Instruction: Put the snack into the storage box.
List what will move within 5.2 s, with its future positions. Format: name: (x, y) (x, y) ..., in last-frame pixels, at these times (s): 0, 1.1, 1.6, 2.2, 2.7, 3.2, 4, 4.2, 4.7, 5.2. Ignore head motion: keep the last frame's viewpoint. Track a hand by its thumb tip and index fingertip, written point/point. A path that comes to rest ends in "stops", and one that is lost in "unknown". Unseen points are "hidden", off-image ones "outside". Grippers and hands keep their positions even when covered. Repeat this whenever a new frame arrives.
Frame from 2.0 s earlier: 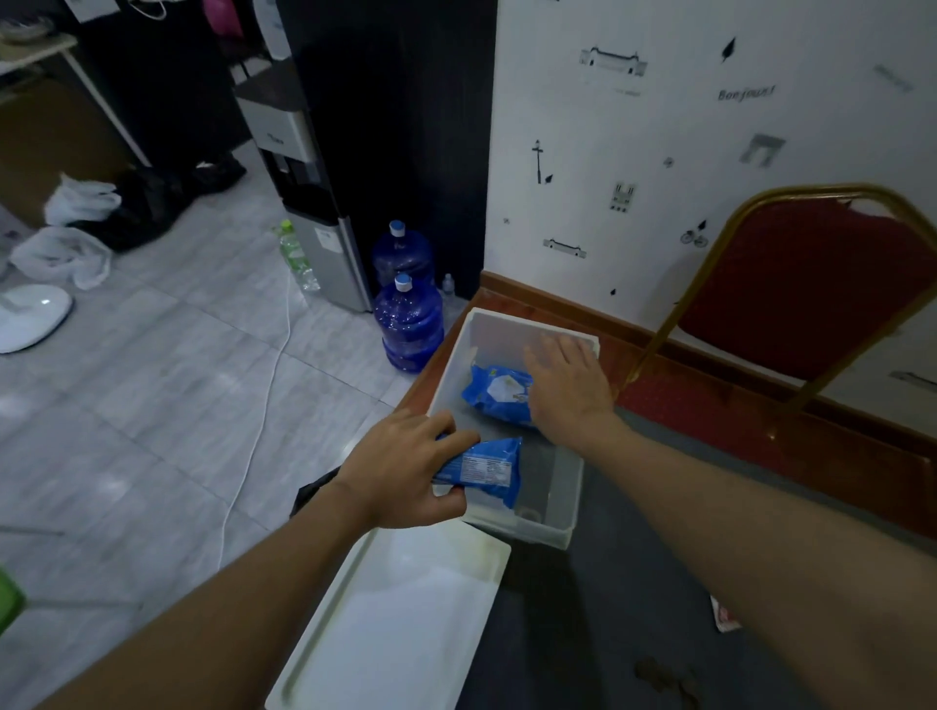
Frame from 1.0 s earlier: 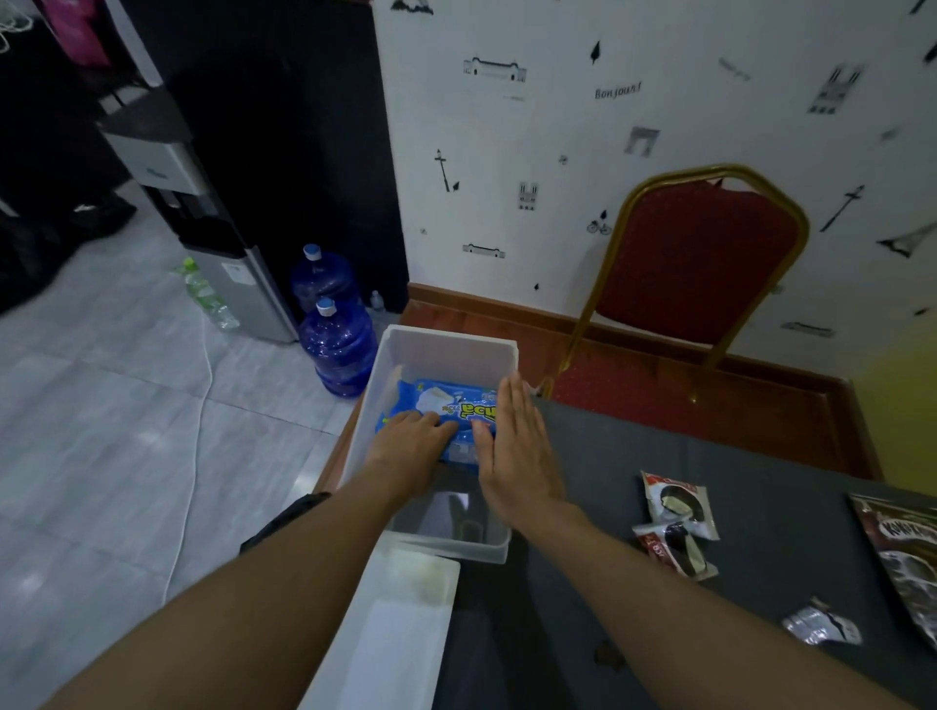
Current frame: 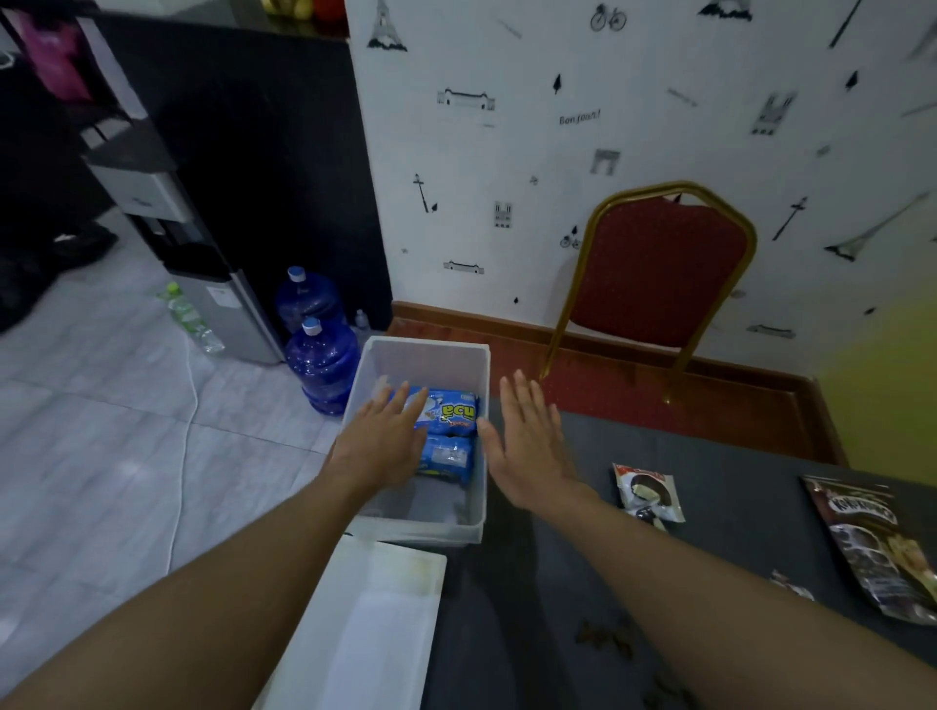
red and white choco pie packet: (649, 520) (649, 520) (653, 537) (631, 484) (458, 387) (341, 393) (322, 387) (328, 388) (395, 421) (443, 489)
red and white choco pie packet: (647, 492) (647, 492) (642, 485) (660, 458) (550, 407) (420, 441) (380, 496) (394, 501) stops
left hand: (428, 422)/(422, 382) (643, 513)/(609, 461) (645, 543)/(629, 526) (618, 487)/(600, 480) (451, 395)/(439, 383) (340, 400)/(325, 398) (329, 391)/(316, 391) (332, 390)/(319, 390) (392, 422)/(384, 404) (438, 482)/(429, 477)
right hand: (483, 417)/(508, 374) (668, 489)/(681, 444) (659, 509)/(643, 462) (661, 481)/(663, 431) (553, 431)/(561, 374) (433, 455)/(419, 403) (384, 505)/(386, 473) (394, 468)/(399, 451) (451, 397)/(477, 354) (448, 399)/(477, 356)

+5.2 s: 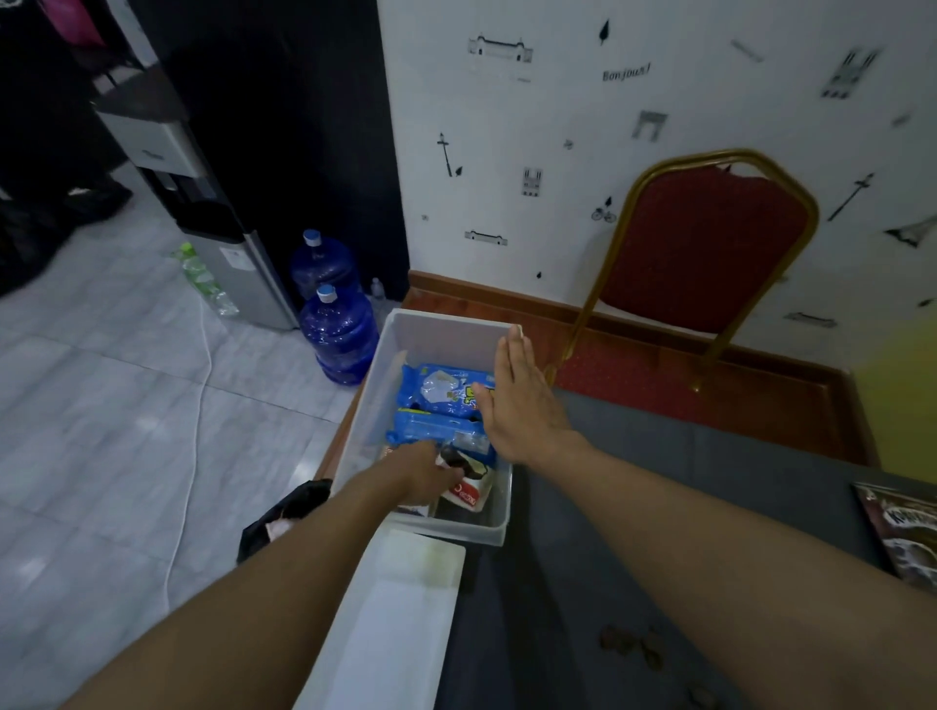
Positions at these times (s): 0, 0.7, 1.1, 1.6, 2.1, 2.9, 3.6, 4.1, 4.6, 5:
brown Koko Krunch cereal bag: (905, 533) (905, 533) (905, 533) (905, 533) (905, 533) (890, 544) (870, 496) (750, 401) (553, 359) (467, 359)
left hand: (460, 470)/(450, 463) (462, 472)/(453, 455) (489, 413)/(477, 377) (679, 421)/(665, 368) (850, 517)/(825, 462) (800, 568)/(795, 514) (774, 546)/(765, 495) (676, 443)/(661, 388) (448, 401)/(431, 353) (389, 420)/(371, 370)
right hand: (476, 383)/(509, 336) (474, 387)/(505, 336) (532, 406)/(557, 355) (731, 453)/(748, 404) (907, 555)/outside (883, 583)/outside (902, 544)/(928, 495) (769, 452)/(797, 399) (552, 394)/(576, 353) (448, 388)/(482, 359)

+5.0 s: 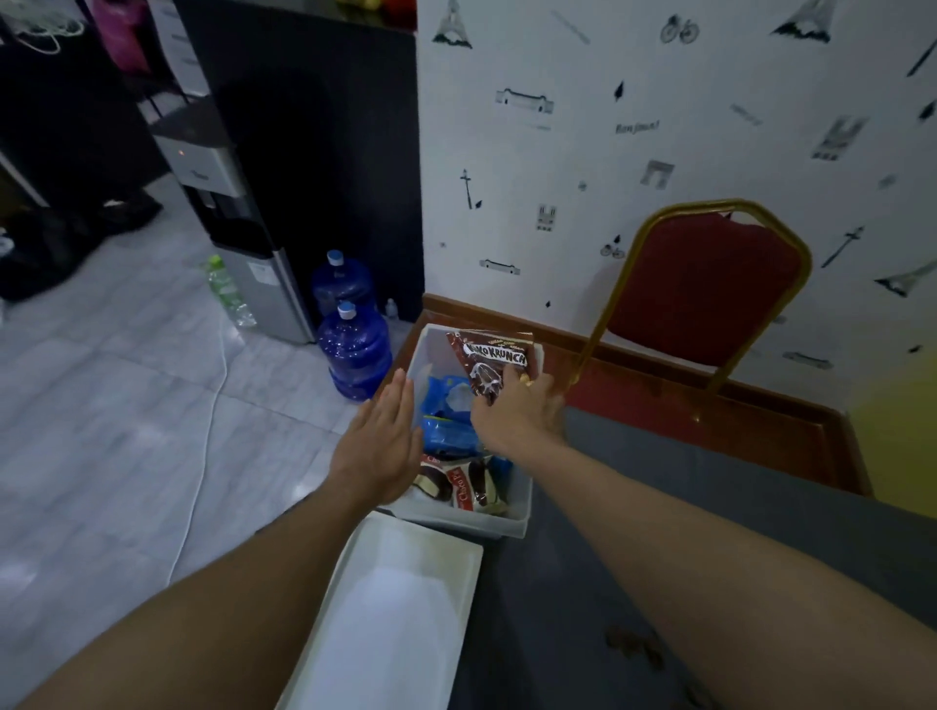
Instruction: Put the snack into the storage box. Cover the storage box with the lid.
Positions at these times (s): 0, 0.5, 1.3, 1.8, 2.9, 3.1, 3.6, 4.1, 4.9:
brown Koko Krunch cereal bag: (493, 372) (460, 438) (452, 447) (447, 450) (447, 450) (447, 450) (447, 450) (447, 450) hidden
white rectangular box lid: (389, 621) (389, 621) (389, 621) (389, 621) (389, 621) (399, 617) (394, 624) (411, 553) (463, 437)
left hand: (424, 420)/(408, 375) (416, 424)/(406, 375) (430, 430)/(409, 381) (419, 447)/(409, 402) (320, 649)/(326, 612) (303, 657)/(315, 625) (297, 675)/(283, 665) (299, 591)/(298, 590) (399, 424)/(391, 433)
right hand: (479, 394)/(508, 372) (422, 439)/(466, 421) (434, 463)/(448, 419) (446, 454)/(477, 400) (422, 646)/(446, 599) (432, 660)/(462, 603) (428, 675)/(457, 640) (449, 617)/(476, 591) (534, 431)/(539, 443)

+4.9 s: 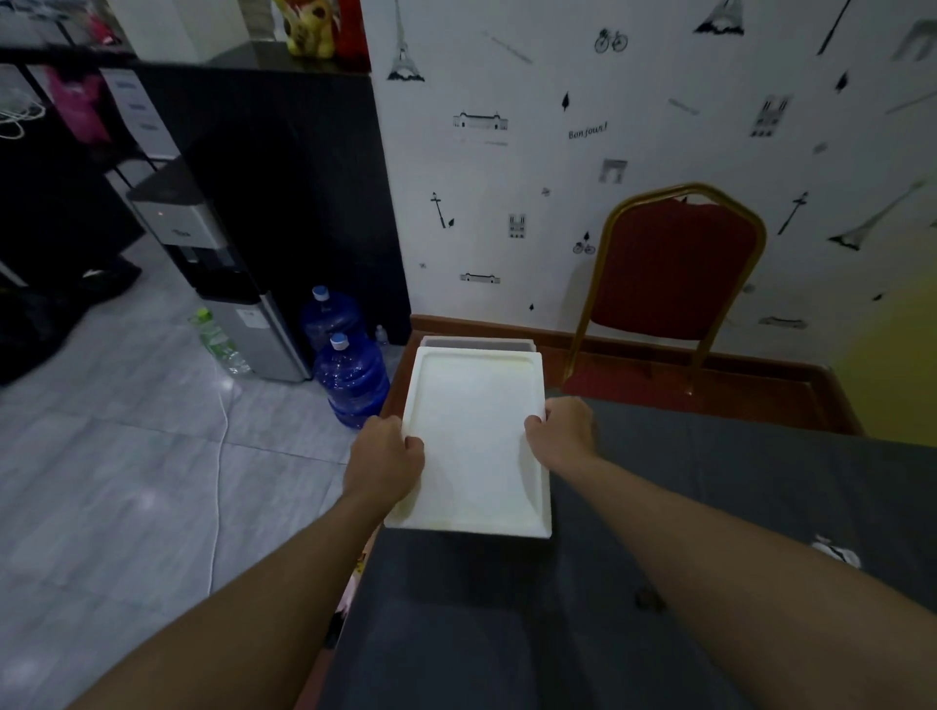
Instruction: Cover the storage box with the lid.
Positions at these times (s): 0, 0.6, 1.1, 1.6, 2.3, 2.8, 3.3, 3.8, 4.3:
white rectangular box lid: (473, 438) (475, 418) stops
left hand: (413, 430)/(407, 440) (419, 408)/(414, 414) (462, 422)/(432, 383) (456, 393)/(434, 360) (460, 382)/(439, 352) (463, 381)/(448, 349) (472, 389)/(457, 356) (482, 376)/(473, 344) (472, 396)/(466, 361)
right hand: (538, 418)/(544, 427) (533, 396)/(536, 403) (477, 410)/(511, 372) (474, 404)/(503, 369) (481, 379)/(502, 348) (485, 392)/(510, 360) (481, 402)/(509, 370) (488, 401)/(510, 367) (466, 441)/(506, 397)

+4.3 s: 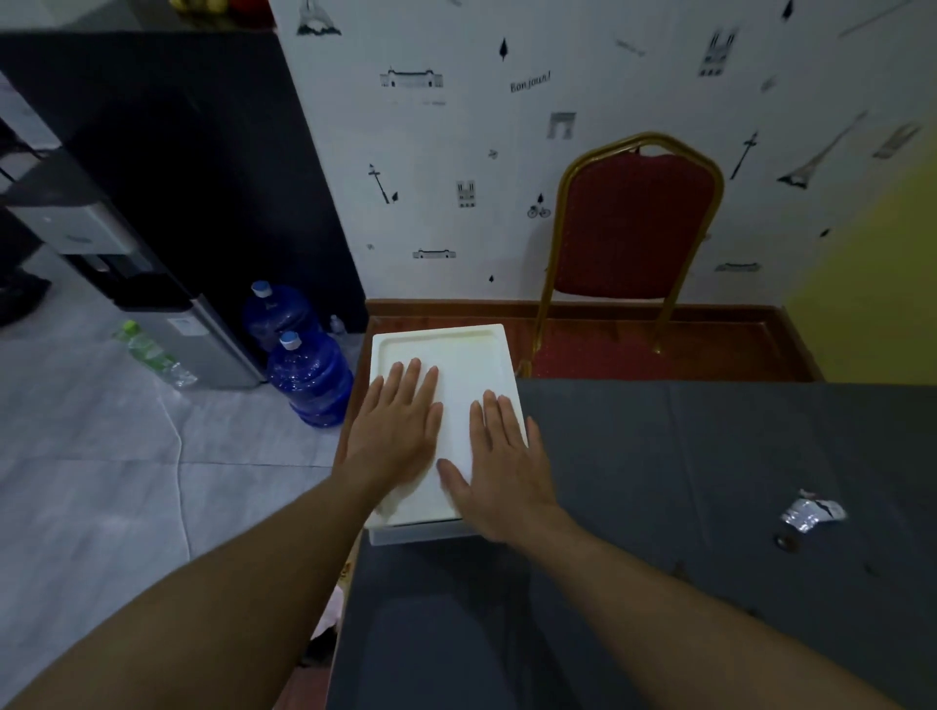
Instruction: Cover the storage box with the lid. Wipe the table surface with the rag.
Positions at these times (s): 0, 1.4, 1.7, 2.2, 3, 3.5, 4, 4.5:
left hand: (441, 404)/(429, 362) (806, 511)/(783, 439) outside outside outside outside outside outside
right hand: (440, 456)/(478, 398) (875, 545)/(912, 492) outside outside outside outside outside outside

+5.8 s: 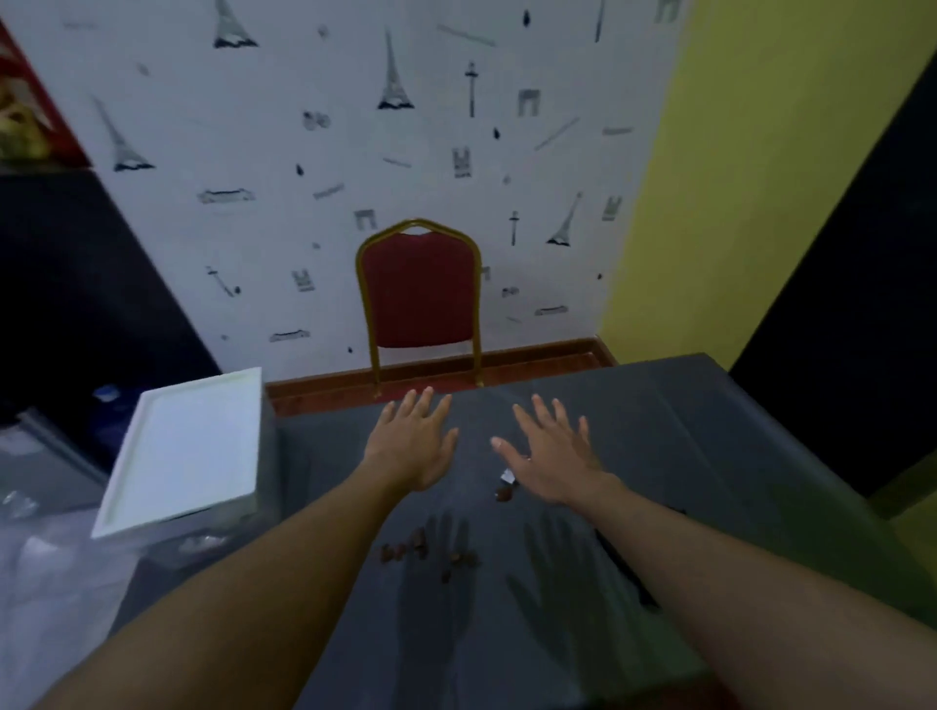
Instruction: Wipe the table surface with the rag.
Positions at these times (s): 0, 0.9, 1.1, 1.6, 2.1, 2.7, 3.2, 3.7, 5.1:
trash bin with black liner: hidden (134, 689) (134, 689) (134, 689) (134, 689) (134, 689) (134, 689) (134, 689) (74, 692)
left hand: (456, 425)/(444, 388) (197, 527)/(175, 491) (87, 586)/(66, 545) outside outside outside outside/(92, 703) outside/(102, 709) outside
right hand: (495, 437)/(518, 400) (259, 522)/(277, 469) (157, 575)/(189, 511) outside/(5, 587) outside (28, 664)/(57, 626) (148, 696)/(160, 659) outside/(180, 695) (160, 658)/(147, 612)

